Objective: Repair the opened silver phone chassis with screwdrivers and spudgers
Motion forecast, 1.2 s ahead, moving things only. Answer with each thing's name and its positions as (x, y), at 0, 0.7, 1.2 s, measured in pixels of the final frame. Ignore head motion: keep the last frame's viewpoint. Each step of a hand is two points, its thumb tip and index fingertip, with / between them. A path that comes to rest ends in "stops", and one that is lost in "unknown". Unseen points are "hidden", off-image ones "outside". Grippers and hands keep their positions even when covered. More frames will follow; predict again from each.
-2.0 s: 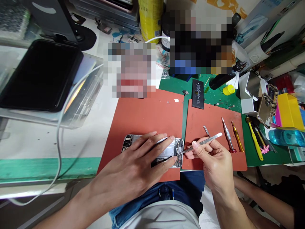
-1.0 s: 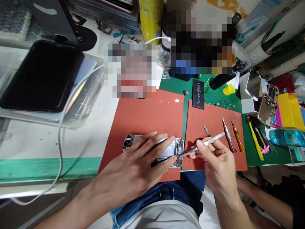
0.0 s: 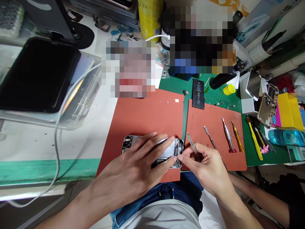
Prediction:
metal tweezers: (193, 146) (193, 146) (199, 143)
right hand: (179, 154)/(182, 161) (178, 154)/(183, 161) (183, 147)/(185, 151)

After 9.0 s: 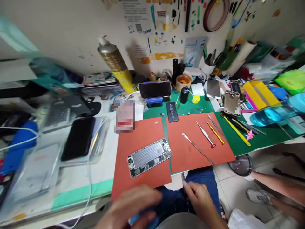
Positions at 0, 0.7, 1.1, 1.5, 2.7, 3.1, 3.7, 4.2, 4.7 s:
opened silver phone chassis: (150, 158) (157, 166) (165, 202) (171, 209) (180, 215) (180, 217) (182, 215) (182, 216) (183, 213)
left hand: (150, 212)/(162, 196) (156, 177)/(148, 156) (154, 176)/(161, 164) (171, 180)/(178, 178) (183, 181)/(187, 184) (183, 180)/(186, 184) (184, 180)/(188, 184) (185, 181)/(188, 184) (183, 175)/(186, 179)
right hand: (185, 183)/(188, 198) (167, 170)/(163, 172) (177, 184)/(176, 196) (183, 186)/(182, 180) (183, 179)/(180, 178) (182, 178)/(180, 178) (183, 178)/(181, 174) (183, 178)/(181, 177) (189, 178)/(185, 173)

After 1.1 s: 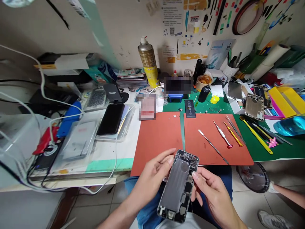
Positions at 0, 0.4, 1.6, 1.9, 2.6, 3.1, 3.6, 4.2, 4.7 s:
opened silver phone chassis: (179, 186) (184, 193) (192, 200) (192, 202) (195, 201) (195, 202) (195, 200) (198, 197) (198, 196)
left hand: (173, 158)/(177, 152) (188, 164)/(192, 167) (199, 169)/(200, 175) (199, 168)/(199, 175) (200, 169)/(201, 175) (201, 169)/(201, 176) (198, 164)/(199, 171) (201, 167)/(201, 172) (204, 171)/(198, 173)
right hand: (192, 171)/(189, 184) (197, 175)/(195, 171) (197, 169)/(194, 168) (197, 168)/(193, 168) (198, 168)/(195, 166) (198, 168)/(195, 168) (204, 169)/(199, 165) (204, 171)/(201, 165) (203, 171)/(200, 165)

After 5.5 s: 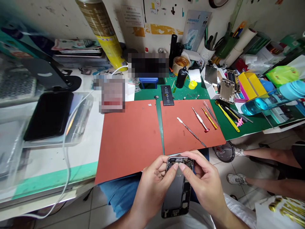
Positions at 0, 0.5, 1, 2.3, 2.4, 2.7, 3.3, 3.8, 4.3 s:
left hand: (183, 163)/(178, 166) (185, 164)/(179, 165) (182, 161)/(180, 165) (180, 158)/(180, 164) (180, 158)/(180, 163) (180, 156)/(180, 164) (176, 153)/(179, 160) (177, 154)/(179, 160) (180, 155)/(181, 162)
right hand: (181, 163)/(179, 157) (183, 162)/(180, 156) (183, 162)/(179, 156) (178, 157)/(177, 156) (178, 156)/(176, 156) (177, 157)/(176, 155) (186, 159)/(183, 152) (187, 160)/(184, 152) (189, 161)/(185, 153)

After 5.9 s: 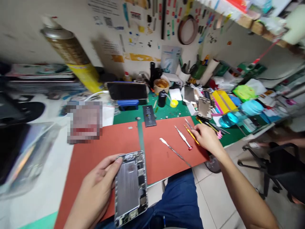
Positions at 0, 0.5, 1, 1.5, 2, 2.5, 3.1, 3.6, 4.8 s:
opened silver phone chassis: (131, 186) (129, 186) (127, 187) (124, 187) (124, 186) (124, 186) (126, 186) stops
metal tweezers: (191, 127) (194, 150) (151, 153) (148, 159) (147, 158) stops
left hand: (127, 157)/(127, 157) (121, 157)/(130, 157) stops
right hand: (194, 130)/(195, 133) (202, 148)/(196, 138) (159, 151)/(153, 148) (148, 161)/(145, 158) (145, 160)/(144, 157) (145, 160)/(145, 157) (144, 160)/(143, 158) (143, 161)/(140, 159) (144, 163)/(142, 160)

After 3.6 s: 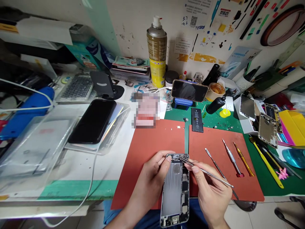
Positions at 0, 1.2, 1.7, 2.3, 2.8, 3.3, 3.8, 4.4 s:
opened silver phone chassis: (175, 189) (176, 189) (172, 182) (173, 182) (177, 190) (176, 191) (175, 193) (172, 202)
metal tweezers: (207, 172) (211, 174) (280, 152) (280, 152) (260, 156) (250, 159) stops
left hand: (173, 156)/(176, 158) (173, 154)/(176, 157) (168, 155)/(167, 151) (171, 155)/(166, 151) (174, 155)/(176, 155) (173, 156)/(177, 157) stops
right hand: (192, 168)/(192, 165) (194, 171)/(196, 168) (259, 135)/(253, 137) (261, 137)/(252, 138) (252, 156)/(245, 149) (225, 185)/(220, 172) (187, 172)/(183, 170) (187, 172)/(181, 170)

